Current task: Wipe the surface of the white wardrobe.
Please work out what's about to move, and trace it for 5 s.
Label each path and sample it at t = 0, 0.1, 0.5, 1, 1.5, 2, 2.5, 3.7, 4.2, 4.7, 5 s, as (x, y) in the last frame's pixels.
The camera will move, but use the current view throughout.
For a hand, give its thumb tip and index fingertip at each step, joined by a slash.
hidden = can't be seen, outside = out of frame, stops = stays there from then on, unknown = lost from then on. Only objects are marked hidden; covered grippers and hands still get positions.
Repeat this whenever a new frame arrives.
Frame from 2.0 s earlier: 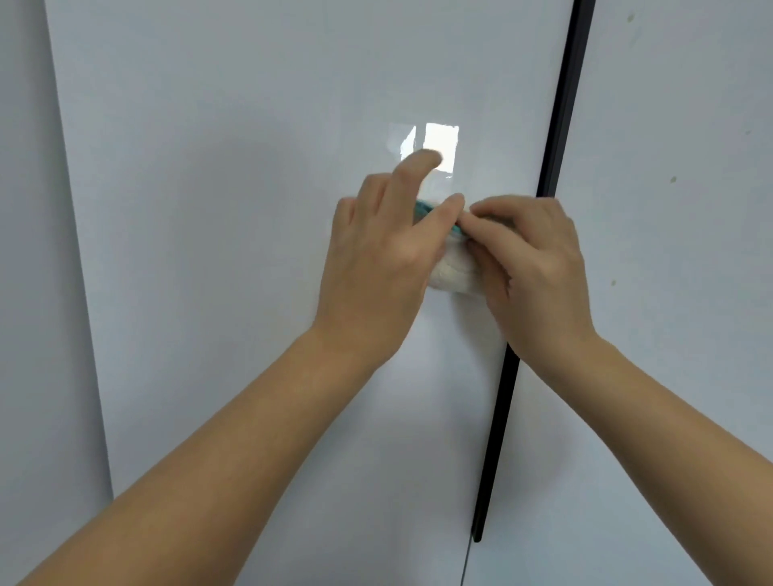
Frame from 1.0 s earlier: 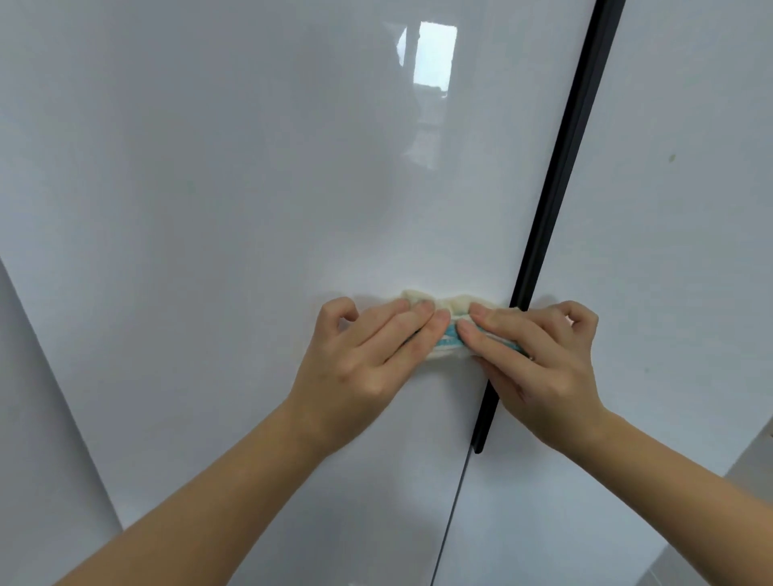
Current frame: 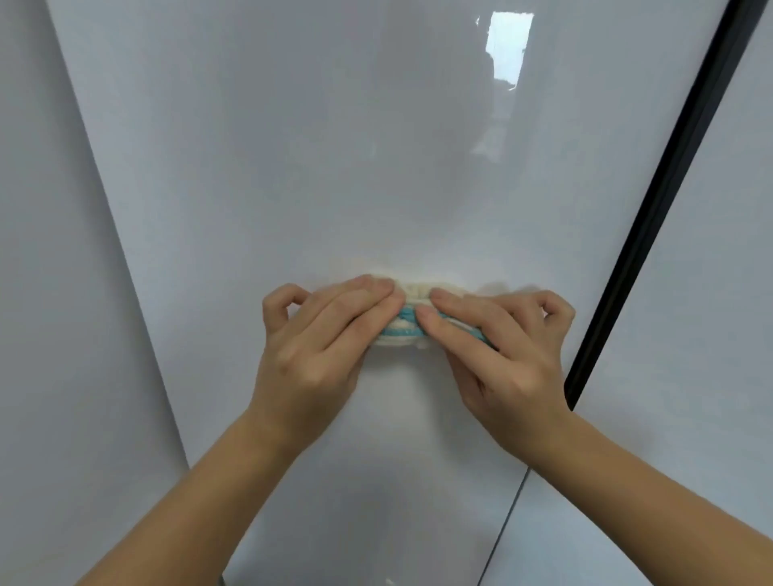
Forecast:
cream cloth with teal trim: (408, 314) (388, 372) (350, 422) (261, 334) (211, 327) (192, 367) (239, 533) (193, 488) (197, 538) (195, 500) (219, 556)
left hand: (369, 300)/(394, 286) (358, 361)/(379, 348) (321, 415)/(335, 408) (218, 329)/(239, 319) (163, 323)/(189, 306) (156, 379)/(167, 356) (206, 562)/(230, 528) outside outside outside outside
right hand: (449, 312)/(427, 299) (424, 365)/(405, 357) (389, 405)/(361, 405) (306, 329)/(277, 323) (255, 307)/(225, 308) (230, 361)/(203, 358) (266, 550)/(243, 520) (219, 506)/(196, 506) (226, 541)/(210, 542) (224, 501)/(203, 500) (241, 576)/(245, 568)

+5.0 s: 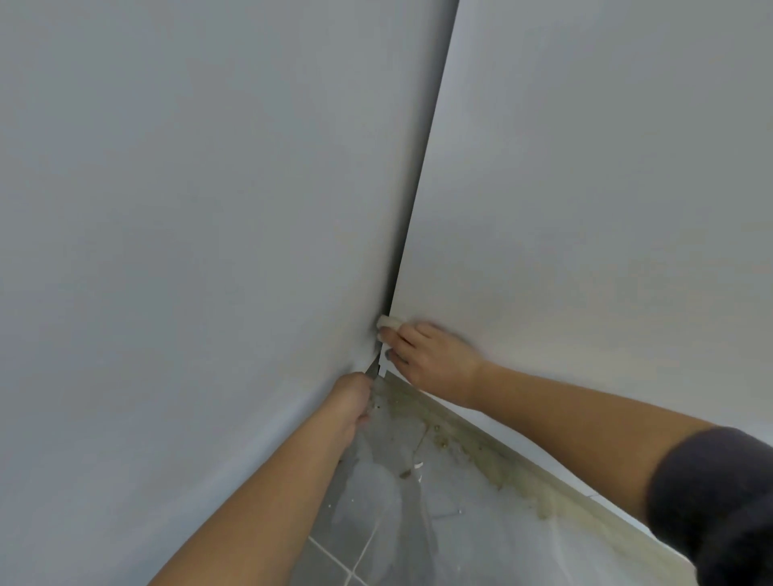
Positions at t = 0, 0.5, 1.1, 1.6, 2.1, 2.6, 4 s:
cream cloth with teal trim: (390, 326) (383, 354) (539, 420) (428, 365) (539, 434) (732, 467) (592, 461)
left hand: (365, 387)/(376, 386) (360, 366)/(367, 373) (365, 376)/(371, 388) (355, 388)/(365, 405) (386, 398)/(379, 405) (443, 405)/(432, 412) (451, 392)/(449, 411)
right hand: (408, 352)/(408, 348) (414, 380)/(420, 381) (551, 448)/(551, 453) (431, 394)/(431, 397) (561, 469)/(582, 483) outside/(743, 461) (586, 492)/(598, 503)

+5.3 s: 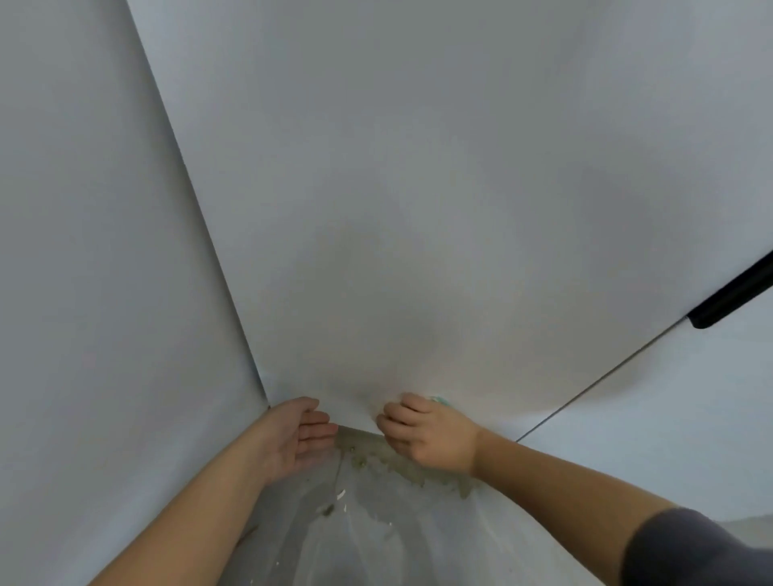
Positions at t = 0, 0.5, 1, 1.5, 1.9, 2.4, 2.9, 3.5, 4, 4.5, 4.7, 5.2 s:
cream cloth with teal trim: (429, 402) (409, 265) (329, 367) (290, 276) (266, 286) (391, 289) (432, 394) hidden hidden hidden hidden hidden
left hand: (320, 405)/(333, 422) (302, 375)/(316, 390) (270, 392)/(282, 405) (253, 389)/(254, 404) (249, 361)/(265, 378) (288, 370)/(309, 385) (357, 281)/(381, 290) unknown
right hand: (385, 423)/(392, 428) (430, 224)/(406, 240) (330, 369)/(332, 378) (292, 240)/(290, 251) (283, 282)/(274, 284) (418, 252)/(391, 268) (453, 382)/(418, 392) unknown

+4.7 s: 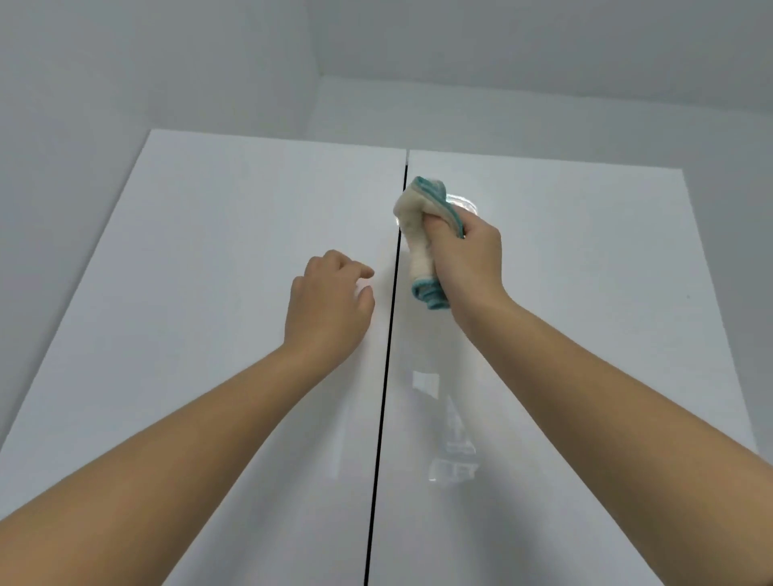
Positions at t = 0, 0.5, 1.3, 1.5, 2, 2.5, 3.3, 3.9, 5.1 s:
cream cloth with teal trim: (423, 239) (431, 151) (471, 160) (525, 160) (656, 170) (633, 177) (430, 219) (415, 195) (688, 209)
left hand: (363, 282)/(367, 267) (390, 217)/(379, 180) (402, 208)/(394, 173) (398, 207)/(391, 172) (397, 209)/(393, 176) (401, 198)/(399, 183) (399, 161)/(391, 190) (382, 201)/(391, 190) (383, 209)/(388, 189)
right hand: (431, 217)/(426, 239) (442, 144)/(440, 146) (502, 162)/(489, 157) (556, 161)/(543, 156) (683, 180)/(674, 167) (657, 198)/(658, 186) (434, 227)/(417, 216) (437, 202)/(421, 188) (712, 223)/(716, 201)

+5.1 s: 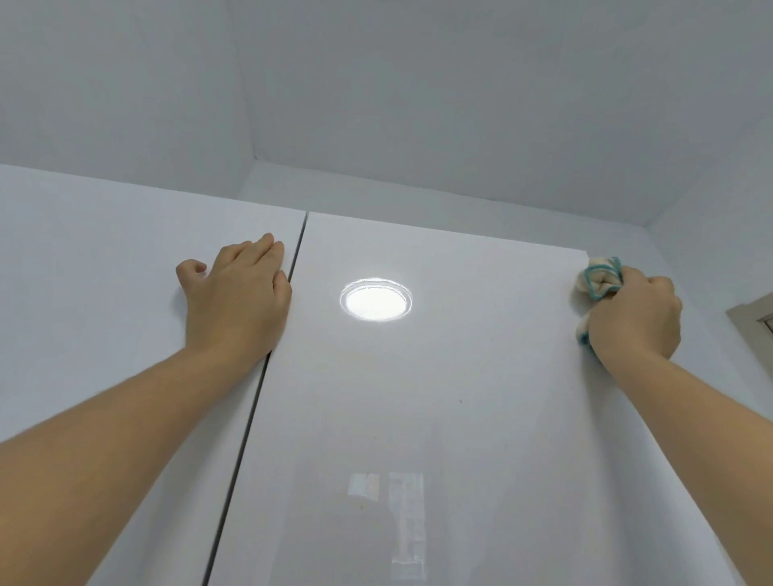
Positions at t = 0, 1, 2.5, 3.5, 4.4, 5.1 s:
cream cloth with teal trim: (599, 288) (403, 279) (287, 310) (402, 309) (620, 356) (448, 331)
left hand: (265, 271)/(278, 250) (256, 262)/(274, 262) (254, 269)/(278, 248) (268, 315)/(269, 271) (245, 347)/(246, 306) (228, 360)/(251, 312)
right hand: (624, 302)/(623, 281) (401, 285)/(412, 267) (262, 311)/(280, 310) (403, 313)/(392, 293) (623, 356)/(632, 330) (443, 341)/(454, 314)

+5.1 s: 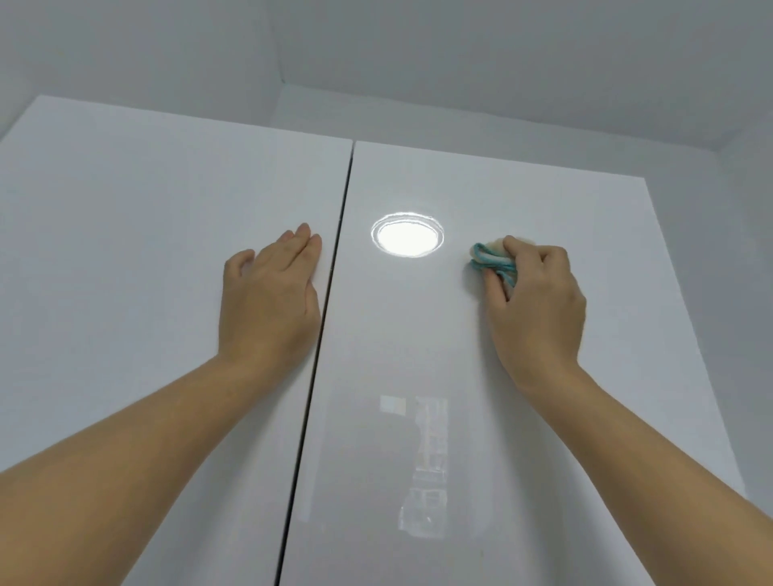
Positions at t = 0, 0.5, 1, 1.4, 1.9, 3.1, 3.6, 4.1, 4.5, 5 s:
cream cloth with teal trim: (496, 260) (359, 271) (346, 336) (339, 339) (463, 327) (623, 352) (430, 354) (315, 446) (493, 427) (733, 456)
left hand: (298, 283)/(312, 241) (290, 287)/(311, 240) (286, 286)/(303, 236) (292, 331)/(298, 269) (287, 331)/(298, 276) (290, 333)/(299, 278) (279, 330)/(301, 277) (282, 324)/(299, 274) (304, 416)/(305, 350) (284, 445)/(282, 377)
right hand: (492, 269)/(503, 244) (361, 286)/(350, 255) (361, 348)/(343, 323) (349, 362)/(354, 341) (460, 340)/(474, 328) (616, 355)/(625, 335) (427, 369)/(433, 345) (330, 460)/(322, 439) (502, 457)/(497, 413) (732, 470)/(754, 447)

